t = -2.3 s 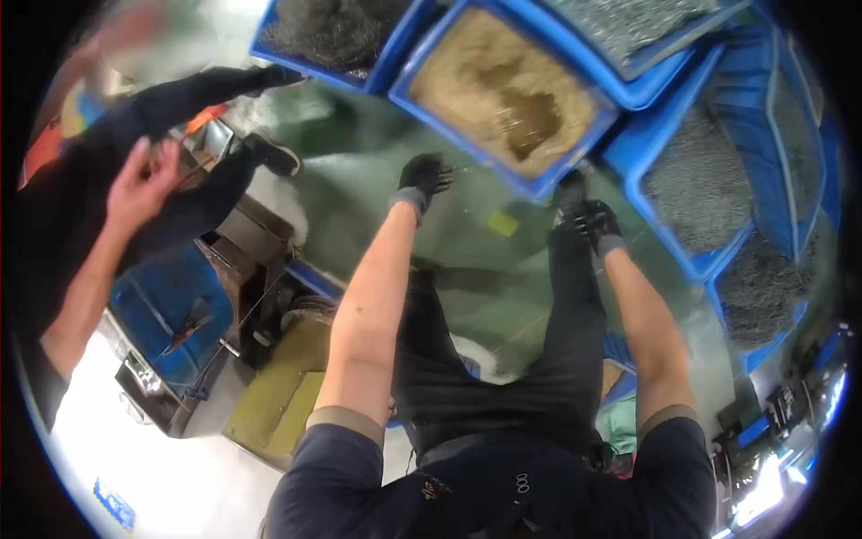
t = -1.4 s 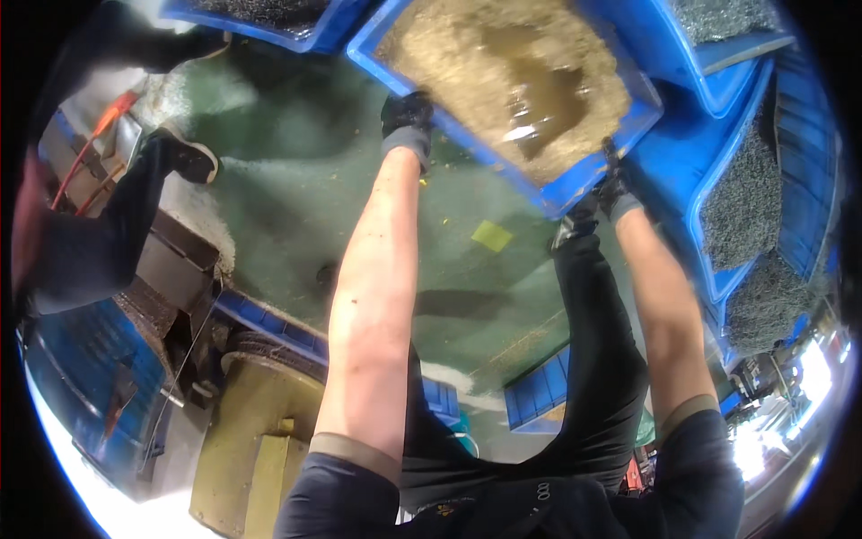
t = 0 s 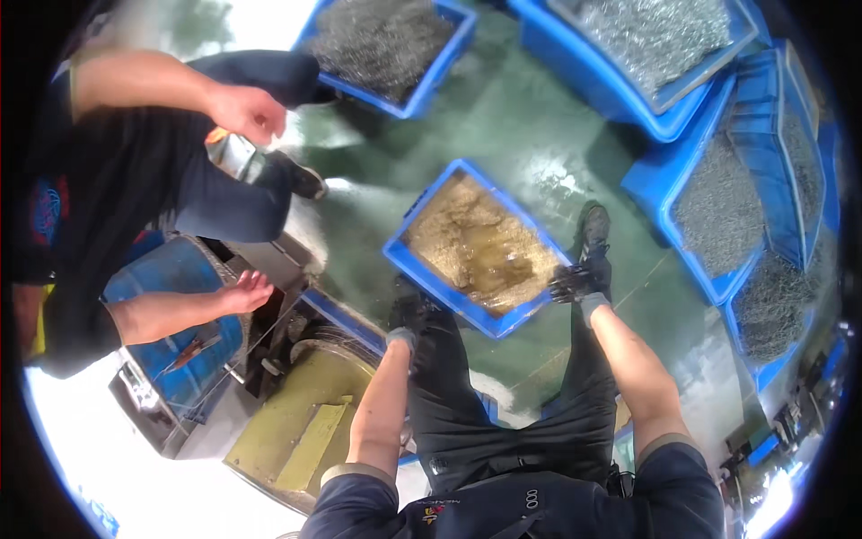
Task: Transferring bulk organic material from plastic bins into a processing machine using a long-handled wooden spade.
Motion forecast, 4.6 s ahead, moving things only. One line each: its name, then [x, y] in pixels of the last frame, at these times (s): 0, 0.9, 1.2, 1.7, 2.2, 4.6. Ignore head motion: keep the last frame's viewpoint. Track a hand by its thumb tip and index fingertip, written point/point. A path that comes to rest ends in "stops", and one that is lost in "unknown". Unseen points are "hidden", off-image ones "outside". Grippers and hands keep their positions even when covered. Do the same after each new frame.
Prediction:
blue plastic bin of wet tan material: [477, 248] [490, 237] [490, 237] [490, 237] [522, 181] [387, 419]
left hand: [424, 311]/[418, 292] [423, 307]/[437, 307] [377, 286]/[390, 285] [394, 254]/[404, 251] [414, 235]/[414, 245] [375, 497]/[387, 491]
right hand: [571, 265]/[555, 273] [589, 354]/[595, 347] [597, 299]/[596, 306] [595, 239]/[582, 245] [554, 224]/[555, 212] [567, 461]/[565, 464]

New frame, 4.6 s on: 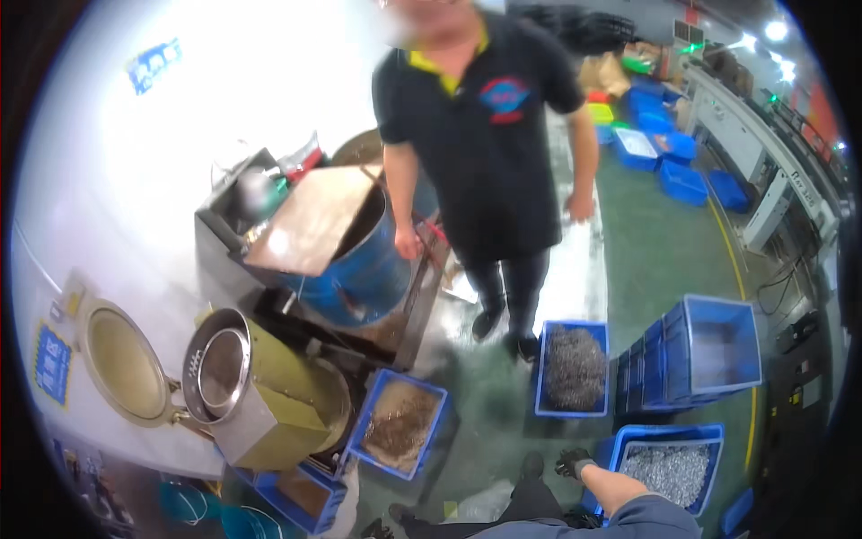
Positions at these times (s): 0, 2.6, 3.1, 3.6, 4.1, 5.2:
left hand: [368, 510]/[379, 503] [339, 452]/[349, 448] unknown
right hand: [554, 461]/[553, 464] [506, 428]/[500, 422] [497, 443]/[498, 442] [520, 480]/[525, 477] [524, 479]/[527, 476] [500, 477]/[494, 478]

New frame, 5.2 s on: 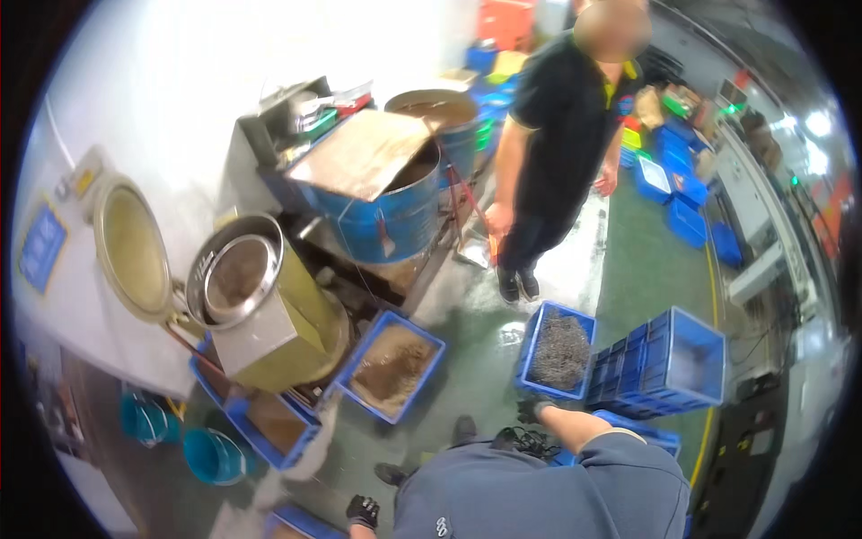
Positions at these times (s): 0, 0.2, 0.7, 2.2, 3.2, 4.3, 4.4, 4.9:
left hand: [363, 493]/[361, 489] [342, 493]/[344, 488] [308, 457]/[312, 456] [319, 469]/[328, 466] [333, 478]/[334, 472] [298, 473]/[307, 468] [299, 474]/[305, 471] [297, 494]/[302, 493]
right hand: [514, 414]/[507, 414] [512, 428]/[511, 431] [501, 474]/[504, 464] [495, 430]/[501, 427] [501, 425]/[502, 427] [496, 451]/[500, 447] [487, 430]/[497, 427] [429, 389]/[432, 391]

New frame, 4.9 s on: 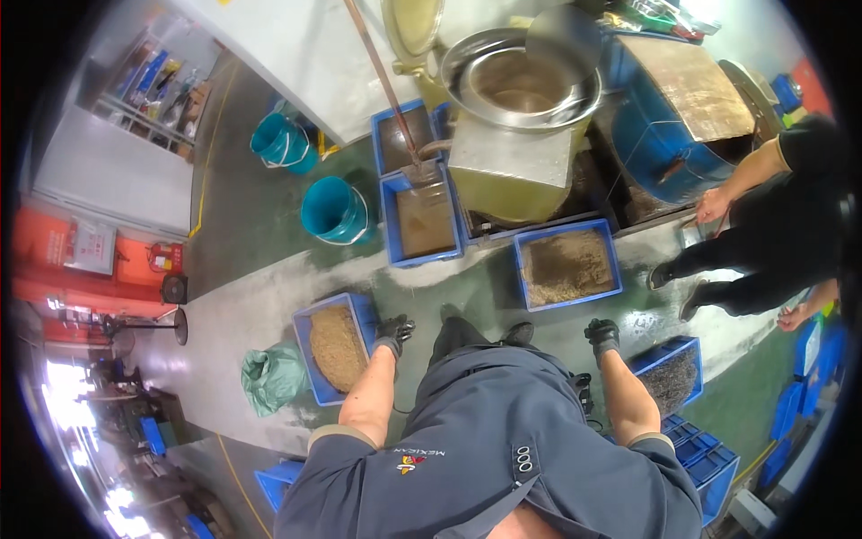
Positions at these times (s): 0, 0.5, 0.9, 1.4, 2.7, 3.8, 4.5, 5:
long wooden-handled spade: [387, 88] [387, 88] [387, 88] [387, 88] [391, 79] [331, 155] [467, 174] [601, 174]
left hand: [400, 313]/[405, 315] [388, 261]/[395, 268] [371, 244]/[375, 247] [381, 160]/[383, 165] [384, 82]/[386, 79] [343, 149]/[347, 144] [481, 197]/[493, 195] [588, 218]/[609, 215]
right hand: [591, 318]/[592, 324] [522, 246]/[522, 243] [464, 101]/[470, 94] [493, 104]/[502, 104] [499, 102]/[506, 117] [531, 436]/[538, 438] [575, 381]/[554, 373] [663, 276]/[674, 257]

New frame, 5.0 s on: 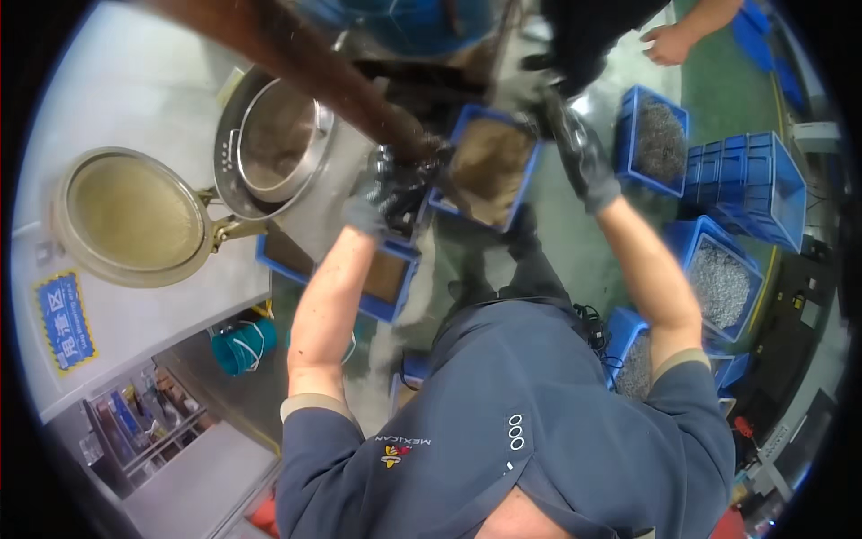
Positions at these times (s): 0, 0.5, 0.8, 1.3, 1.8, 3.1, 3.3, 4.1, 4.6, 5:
long wooden-handled spade: [397, 135] [461, 93] [476, 92] [391, 164] [384, 281] [379, 324] [381, 336] [396, 353] [413, 300] [441, 286]
left hand: [436, 179]/[447, 153] [477, 114]/[480, 109] [482, 113]/[476, 104] [446, 156]/[437, 149] [410, 253]/[401, 261] [379, 371]/[366, 361] [268, 442]/[253, 420] [327, 445]/[334, 447] [331, 415]/[316, 403] [383, 389]/[370, 384]
right hand: [555, 129]/[544, 100] [475, 28]/outside [569, 97]/[549, 58] [357, 147]/[343, 115] [312, 334]/[303, 313] [344, 380]/[329, 370] [353, 374]/[337, 365] [380, 397]/[363, 383] [439, 257]/[434, 270] [458, 245]/[451, 251]

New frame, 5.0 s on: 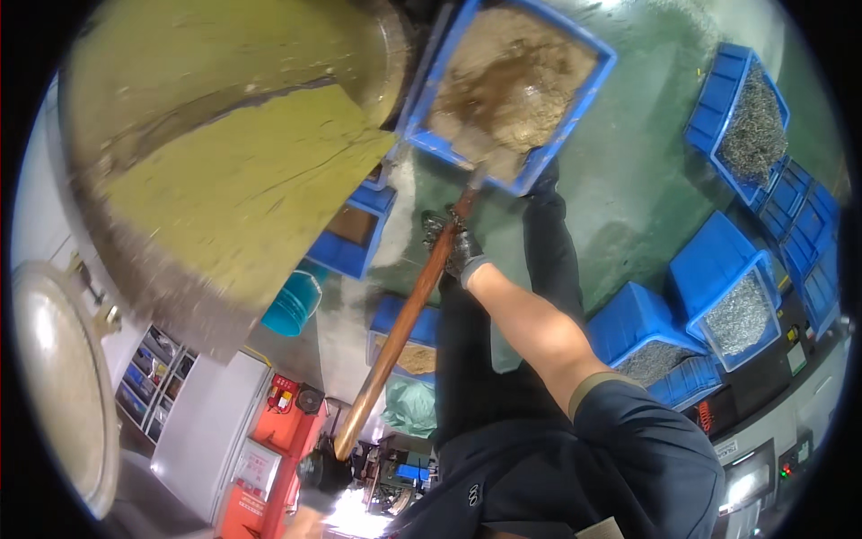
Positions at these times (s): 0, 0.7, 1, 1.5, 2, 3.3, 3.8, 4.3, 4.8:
long wooden-handled spade: [420, 294] [447, 276] [462, 265] [458, 264] [456, 269] [397, 426] [374, 456] [353, 470] [311, 489]
left hand: [349, 457]/[334, 448] [359, 446]/[360, 435] [377, 431]/[377, 421] [389, 419]/[384, 412] [384, 417]/[379, 412] [367, 482]/[364, 476] [339, 497]/[334, 490] [320, 499]/[315, 492] [321, 509]/[315, 502]
right hand: [452, 210]/[441, 216] [477, 196]/[471, 197] [494, 186]/[483, 188] [485, 177]/[484, 183] [469, 210]/[468, 207] [433, 310]/[424, 322] [426, 347]/[424, 363] [402, 378]/[406, 388] [247, 394]/[262, 411]

